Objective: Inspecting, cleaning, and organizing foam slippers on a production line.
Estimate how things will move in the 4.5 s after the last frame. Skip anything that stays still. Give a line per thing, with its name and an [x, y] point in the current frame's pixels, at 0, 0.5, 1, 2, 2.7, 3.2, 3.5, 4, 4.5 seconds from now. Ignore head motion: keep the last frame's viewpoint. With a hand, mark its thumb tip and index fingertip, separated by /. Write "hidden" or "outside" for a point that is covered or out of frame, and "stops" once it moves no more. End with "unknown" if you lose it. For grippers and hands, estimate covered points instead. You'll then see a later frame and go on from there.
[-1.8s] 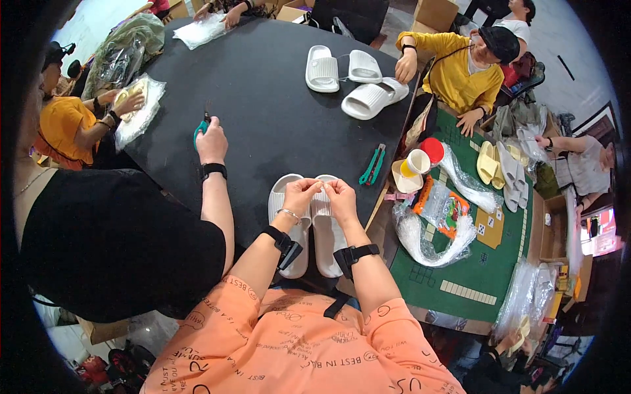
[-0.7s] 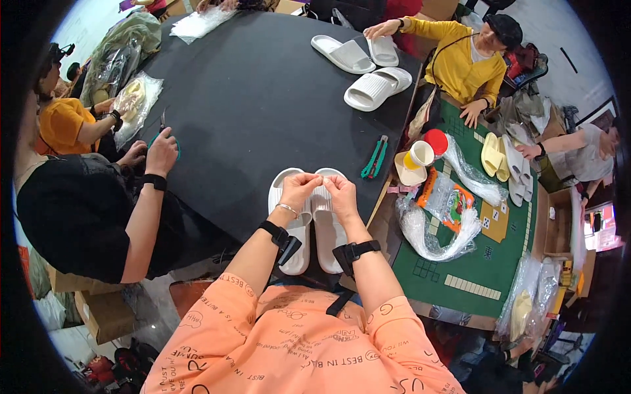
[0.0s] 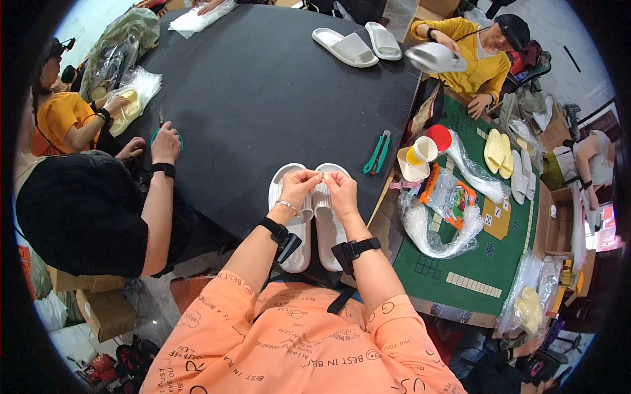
thin plastic loop tie: [323, 174] [324, 172] [323, 174] [326, 174] [325, 175] [326, 171] [332, 188] [331, 183] [324, 185]
right hand: [325, 176]/[323, 178] [328, 173]/[327, 176] [325, 177]/[324, 180] [327, 175]/[325, 178] [328, 173]/[326, 177] [333, 179]/[336, 179] [344, 190]/[344, 192] [334, 187]/[332, 188] [329, 188]/[330, 189]

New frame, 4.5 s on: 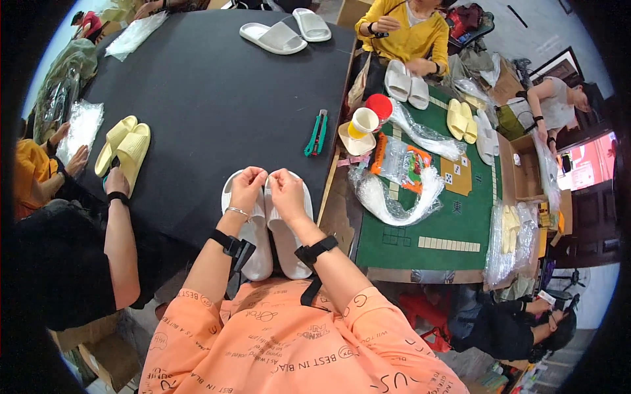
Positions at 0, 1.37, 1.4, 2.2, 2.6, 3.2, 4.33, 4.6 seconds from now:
thin plastic loop tie: [268, 176] [268, 174] [268, 173] [271, 176] [272, 177] [293, 160] hidden hidden
left hand: [264, 174]/[266, 175] [264, 174]/[267, 172] [265, 174]/[267, 172] [266, 177]/[267, 175] [268, 180]/[270, 179] [249, 167]/[254, 168] [268, 219]/[244, 210] [265, 216]/[239, 205]
right hand: [273, 178]/[275, 179] [271, 174]/[271, 178] [271, 174]/[271, 179] [274, 178]/[274, 180] [274, 177]/[273, 180] [297, 171]/[297, 166] [368, 271]/[366, 273] [396, 322]/[394, 324]

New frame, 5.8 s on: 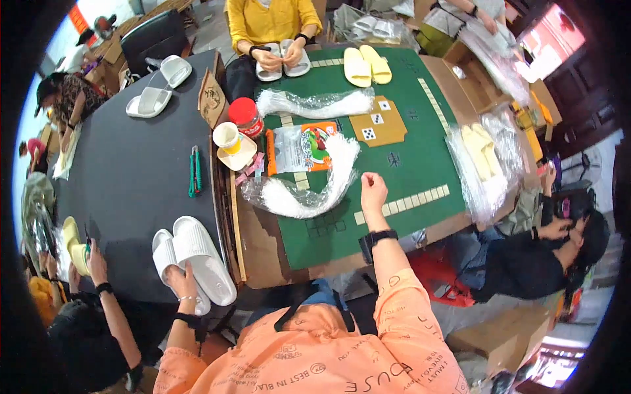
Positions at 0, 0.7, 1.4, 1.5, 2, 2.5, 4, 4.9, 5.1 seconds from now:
white foam slipper: [175, 272] [176, 274] [176, 274] [176, 274] [176, 274] [188, 267] [175, 278] stops
thin plastic loop tie: hidden [356, 149] [267, 203] [251, 213] [175, 263] hidden [223, 237] [184, 228] [185, 227]
left hand: [187, 265]/[173, 266] [316, 233]/[323, 221] [321, 224]/[325, 215] [320, 226]/[323, 217] [161, 249]/[161, 246] [174, 236]/[177, 238] [176, 238]/[174, 237] [171, 221]/[176, 216] [176, 223]/[180, 223]
right hand: [365, 177]/[366, 176] [361, 146]/[362, 150] [506, 75]/[504, 73] [479, 63]/[475, 61] [179, 268]/[182, 271] [180, 256]/[175, 259] [235, 220]/[233, 213] [205, 247]/[203, 251] [200, 242]/[198, 246]

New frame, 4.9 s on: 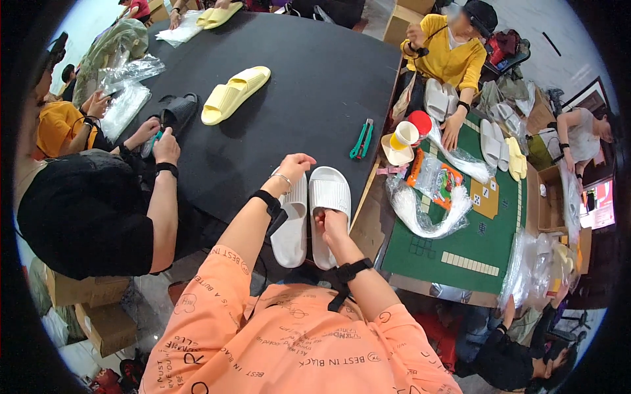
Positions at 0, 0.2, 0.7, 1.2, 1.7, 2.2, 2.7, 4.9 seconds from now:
thin plastic loop tie: [317, 177] [319, 178] [318, 176] [317, 163] [309, 165] [318, 161] [315, 166] [316, 169]
left hand: [307, 163]/[314, 162] [316, 169]/[315, 171] [322, 168]/[318, 170] [308, 154]/[313, 156] [301, 152]/[310, 155] [310, 163]/[313, 161] [310, 163]/[313, 162] [313, 169]/[316, 169]
right hand: [324, 207]/[322, 210] [322, 199]/[321, 202] [322, 213]/[317, 213] [317, 168]/[315, 168] [307, 171]/[308, 173] [323, 164]/[325, 163] [319, 166]/[320, 169] [318, 170]/[316, 172]

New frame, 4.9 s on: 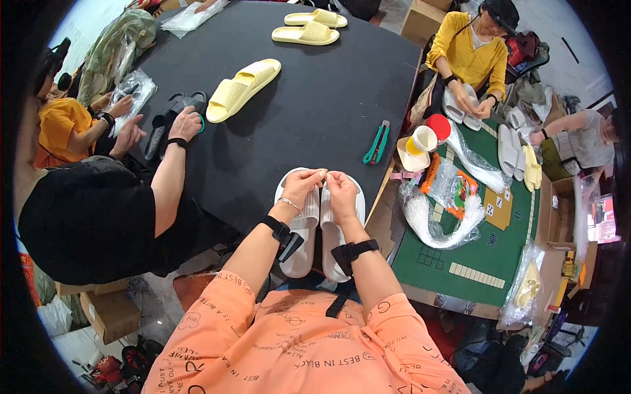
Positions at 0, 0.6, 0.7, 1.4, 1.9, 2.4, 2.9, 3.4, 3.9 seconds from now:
white foam slipper: [298, 225] [298, 225] [298, 225] [297, 223] [376, 236] [472, 266] [480, 268] stops
white foam slipper: [339, 228] [339, 228] [339, 228] [344, 223] [412, 232] [493, 272] [500, 278] stops
nested pair of yellow slippers: [243, 90] [243, 90] [243, 90] [243, 90] [243, 90] [243, 90] [243, 90] [243, 90] [273, 143]
left hand: [323, 174]/[326, 174] [323, 175]/[326, 173] [322, 174]/[325, 172] [330, 180]/[328, 180] [388, 192]/[391, 185] [360, 194]/[364, 192] [278, 137]/[279, 133] [212, 119]/[217, 112] [263, 196]/[270, 183]
right hand: [329, 175]/[327, 177] [329, 175]/[327, 177] [328, 175]/[327, 177] [312, 229]/[331, 216] [391, 236]/[393, 234] [481, 275]/[482, 276] [526, 275]/[527, 272] [466, 283]/[471, 281] [441, 293]/[448, 291]

